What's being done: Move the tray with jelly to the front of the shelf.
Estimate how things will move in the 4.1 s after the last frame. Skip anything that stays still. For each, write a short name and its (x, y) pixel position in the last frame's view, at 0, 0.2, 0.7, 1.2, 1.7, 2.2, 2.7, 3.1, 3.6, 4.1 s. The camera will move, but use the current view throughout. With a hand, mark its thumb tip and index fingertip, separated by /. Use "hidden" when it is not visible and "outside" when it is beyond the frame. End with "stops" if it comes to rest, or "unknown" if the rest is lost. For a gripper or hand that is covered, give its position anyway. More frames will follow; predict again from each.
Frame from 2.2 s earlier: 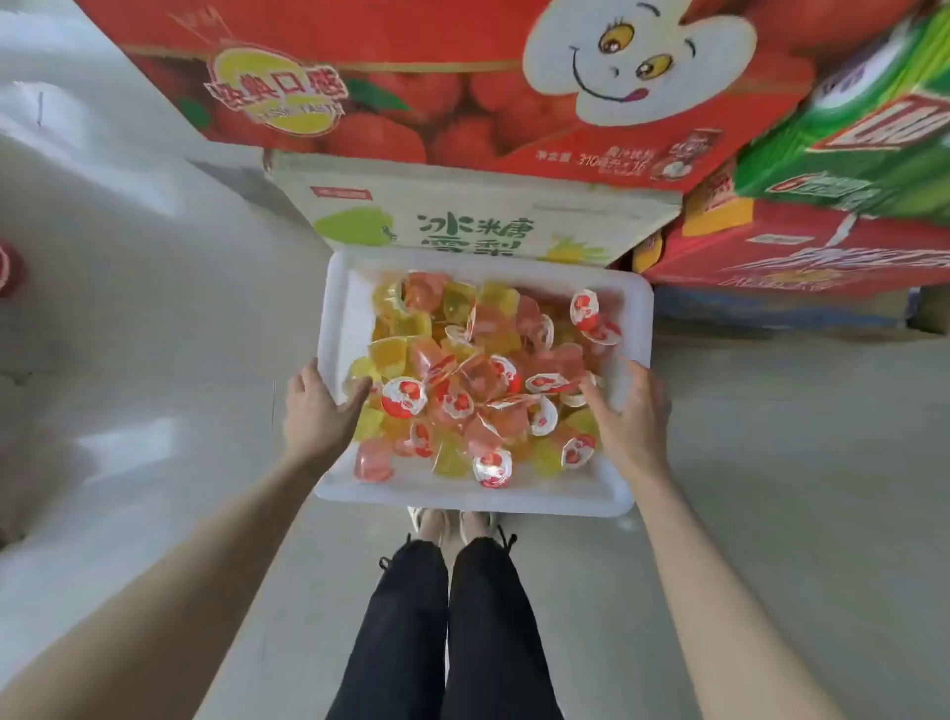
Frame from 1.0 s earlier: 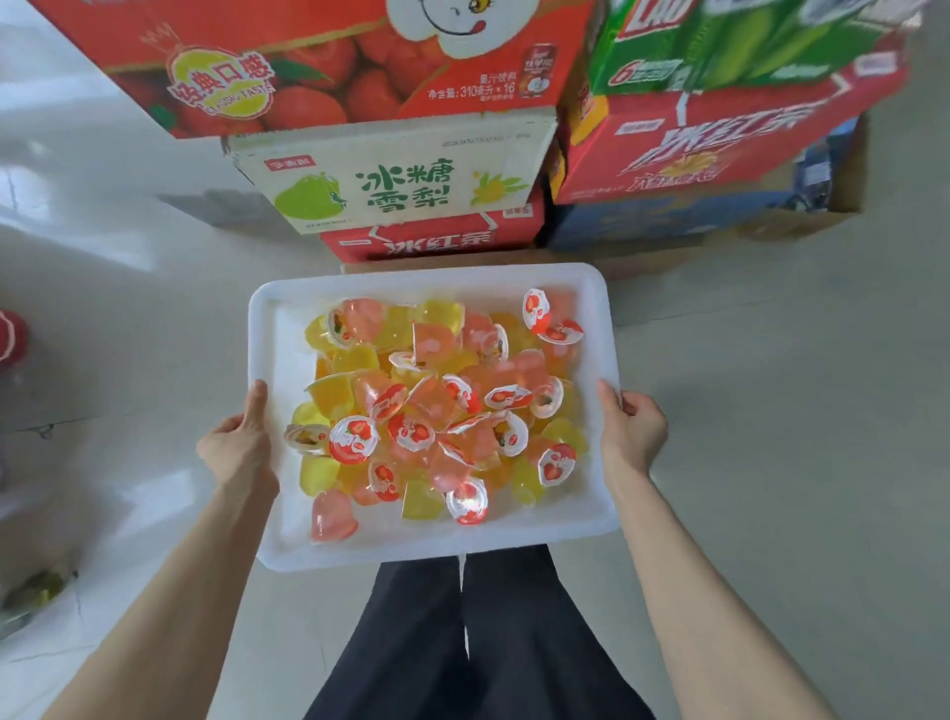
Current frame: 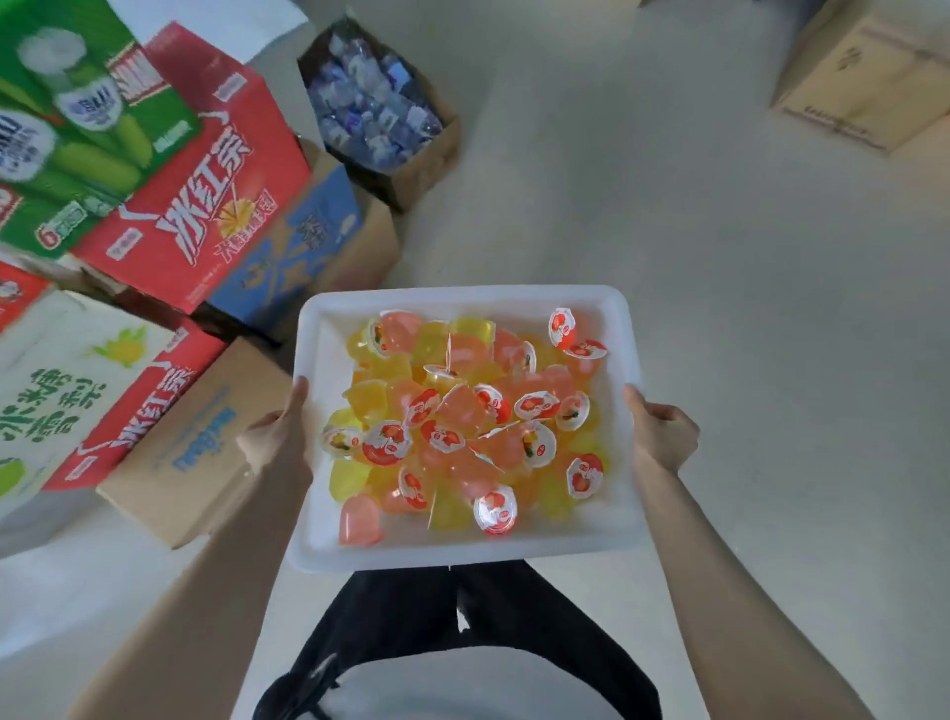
white plastic tray of jelly cups: (468, 425) (511, 354) (600, 145) outside outside outside outside outside outside outside
left hand: (301, 371)/(297, 417) (372, 275)/(366, 310) (513, 13)/(502, 34) outside outside outside outside outside outside outside
right hand: (631, 384)/(634, 408) (681, 320)/(678, 346) (770, 126)/(764, 153) outside outside outside outside outside outside outside

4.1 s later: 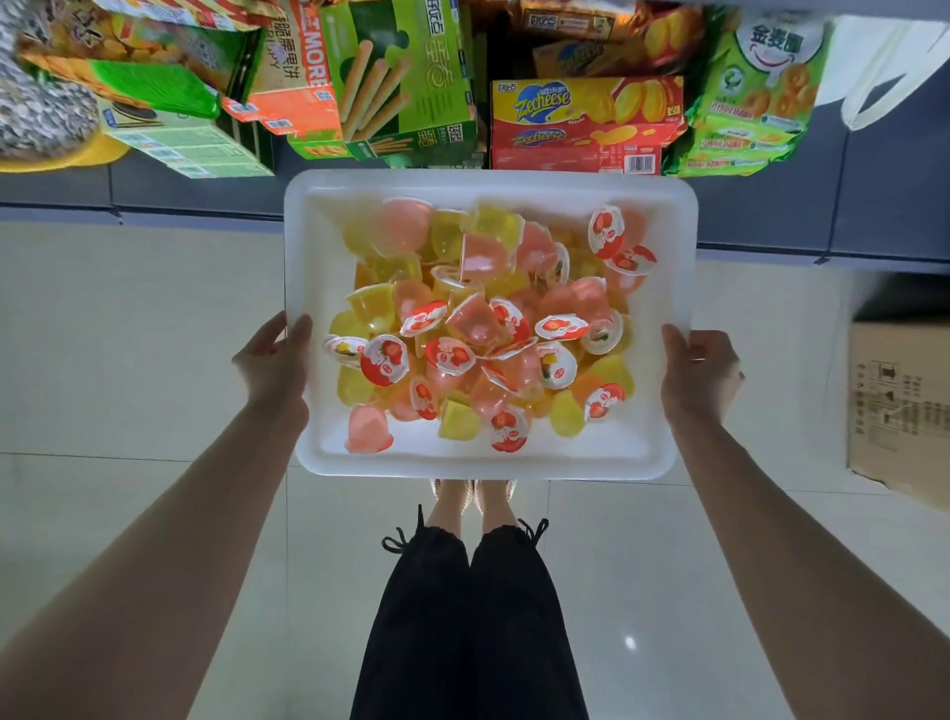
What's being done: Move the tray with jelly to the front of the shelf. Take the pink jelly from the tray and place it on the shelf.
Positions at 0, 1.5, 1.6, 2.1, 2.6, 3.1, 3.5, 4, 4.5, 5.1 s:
pink jelly cup: (484, 258) (446, 295) (418, 347) hidden hidden hidden hidden hidden hidden hidden
pink jelly cup: hidden (554, 343) (563, 360) hidden hidden hidden hidden hidden hidden hidden
left hand: (309, 318)/(298, 309) (470, 300)/(444, 297) (436, 336)/(433, 349) unknown
right hand: (678, 325)/(686, 339) (520, 367)/(550, 325) (527, 399)/(555, 335) unknown

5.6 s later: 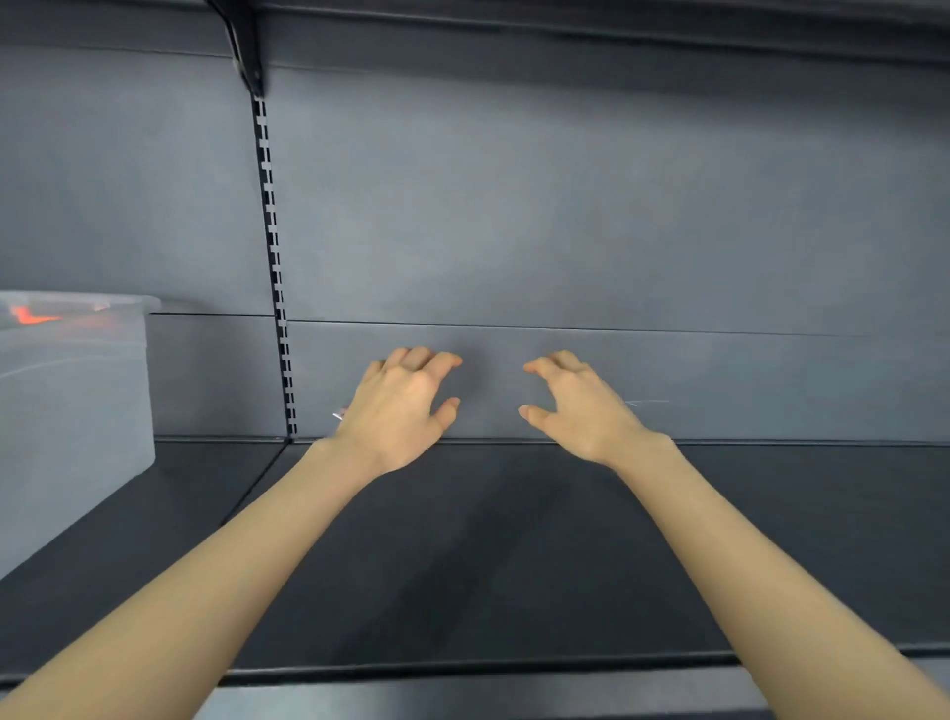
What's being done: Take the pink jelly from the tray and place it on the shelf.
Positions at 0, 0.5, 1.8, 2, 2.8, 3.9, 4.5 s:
pink jelly cup: hidden hidden outside outside outside outside (446, 508)
pink jelly cup: hidden hidden outside outside outside outside (527, 501)
left hand: (457, 389)/(459, 350) outside/(740, 640) outside outside outside outside (453, 516)/(444, 484)
right hand: (522, 400)/(525, 360) (927, 696)/(876, 594) outside outside outside outside (514, 522)/(521, 478)

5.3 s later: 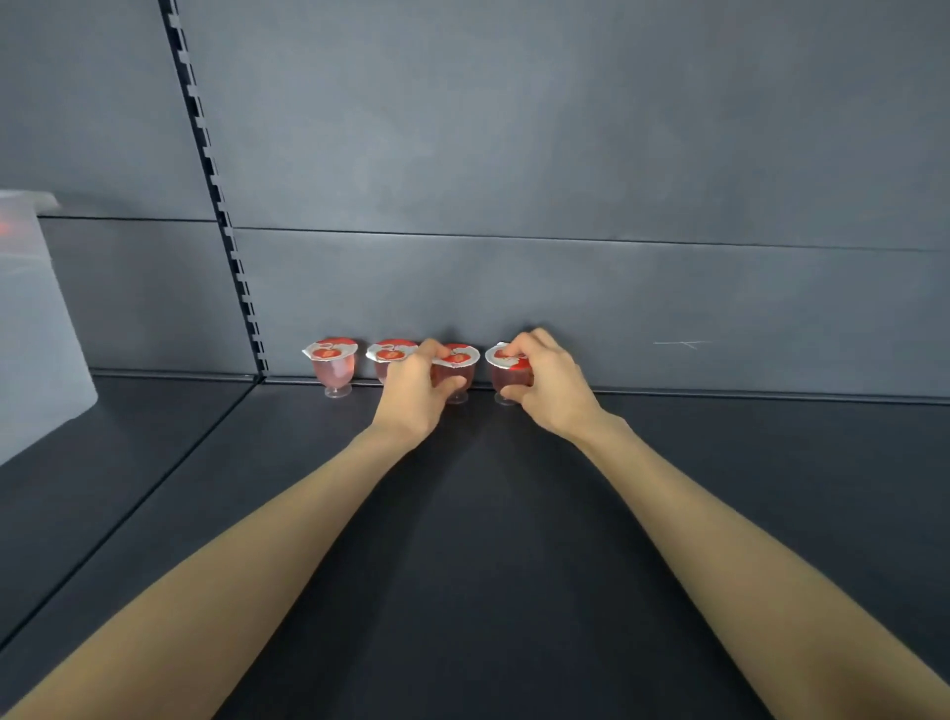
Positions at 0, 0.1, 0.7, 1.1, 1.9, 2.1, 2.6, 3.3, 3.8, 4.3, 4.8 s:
left hand: (456, 378)/(449, 358) (457, 374)/(450, 355) (457, 374)/(447, 354) (458, 373)/(448, 333) outside outside outside outside outside outside outside
right hand: (503, 391)/(506, 357) (504, 390)/(507, 356) (505, 390)/(510, 350) (538, 375)/(539, 325) outside outside outside outside outside outside outside

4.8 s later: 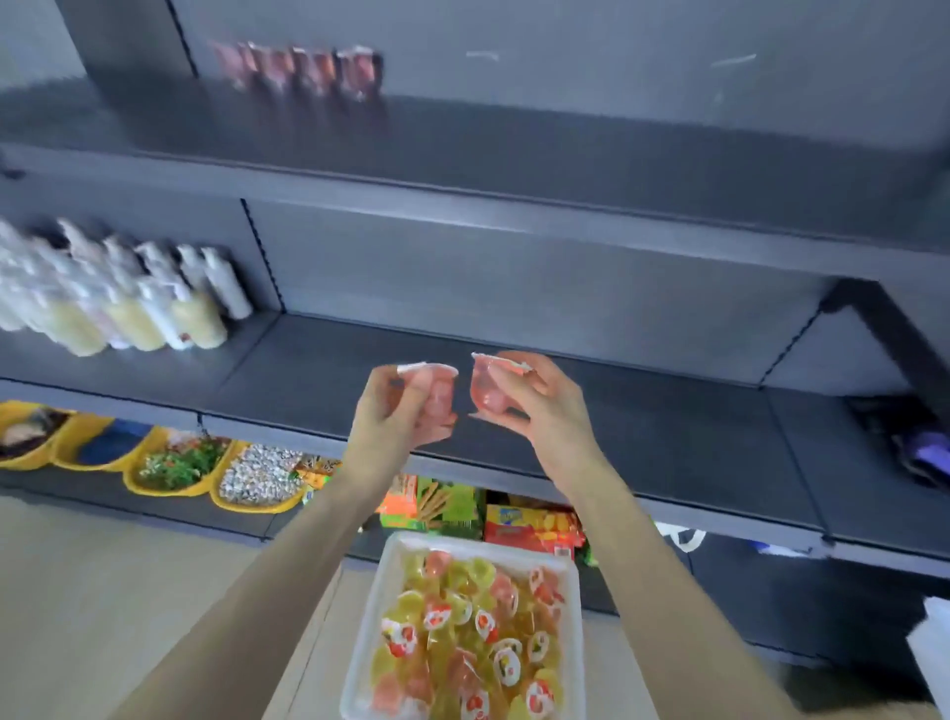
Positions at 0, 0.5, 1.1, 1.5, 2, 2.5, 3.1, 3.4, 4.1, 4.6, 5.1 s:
pink jelly cup: (430, 393) (352, 124) (395, 95) (409, 98) (415, 96) (406, 83) stops
pink jelly cup: (494, 384) (424, 115) (443, 97) (449, 100) (451, 100) (443, 87) stops
left hand: (429, 371)/(437, 376) (354, 99)/(333, 85) (391, 83)/(385, 81) (403, 87)/(397, 78) (404, 80)/(396, 75) (390, 67)/(390, 49) (441, 101)/(433, 57) (481, 321)/(476, 287) (467, 616)/(459, 593) (479, 677)/(464, 658) (473, 676)/(462, 660)
right hand: (492, 372)/(491, 368) (418, 98)/(424, 86) (431, 85)/(433, 76) (440, 92)/(444, 79) (441, 100)/(443, 80) (427, 78)/(440, 47) (509, 104)/(518, 59) (546, 328)/(550, 293) (504, 610)/(509, 598) (482, 628)/(500, 611) (474, 616)/(493, 613)

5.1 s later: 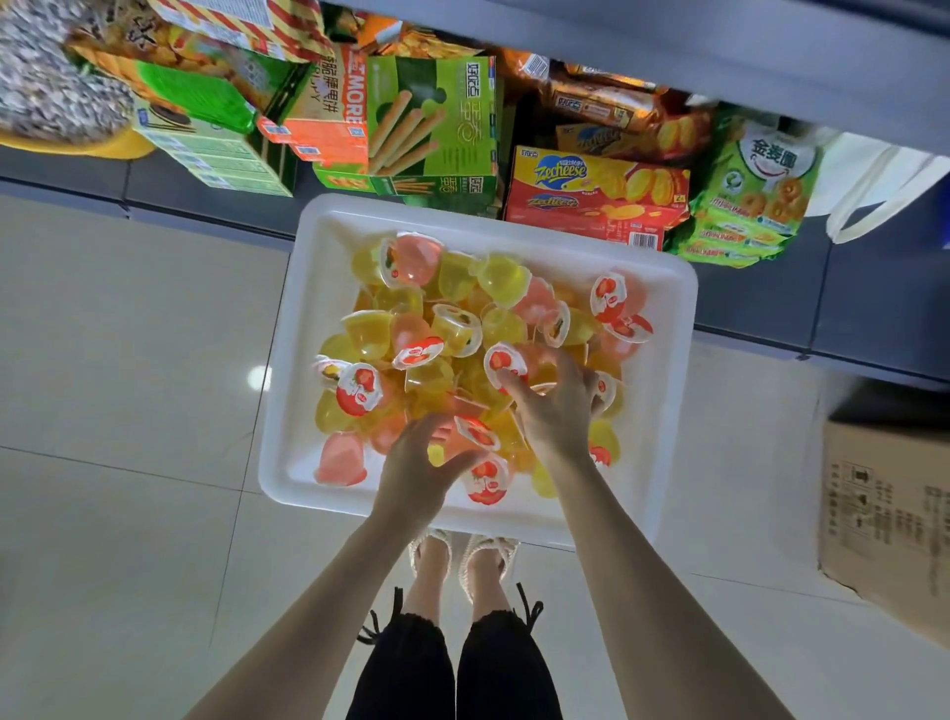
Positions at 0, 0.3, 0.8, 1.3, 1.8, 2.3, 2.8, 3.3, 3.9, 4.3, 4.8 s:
pink jelly cup: (512, 365) (575, 422) hidden hidden hidden hidden hidden hidden hidden hidden hidden
right hand: (488, 356)/(522, 343) (552, 419)/(581, 379) unknown

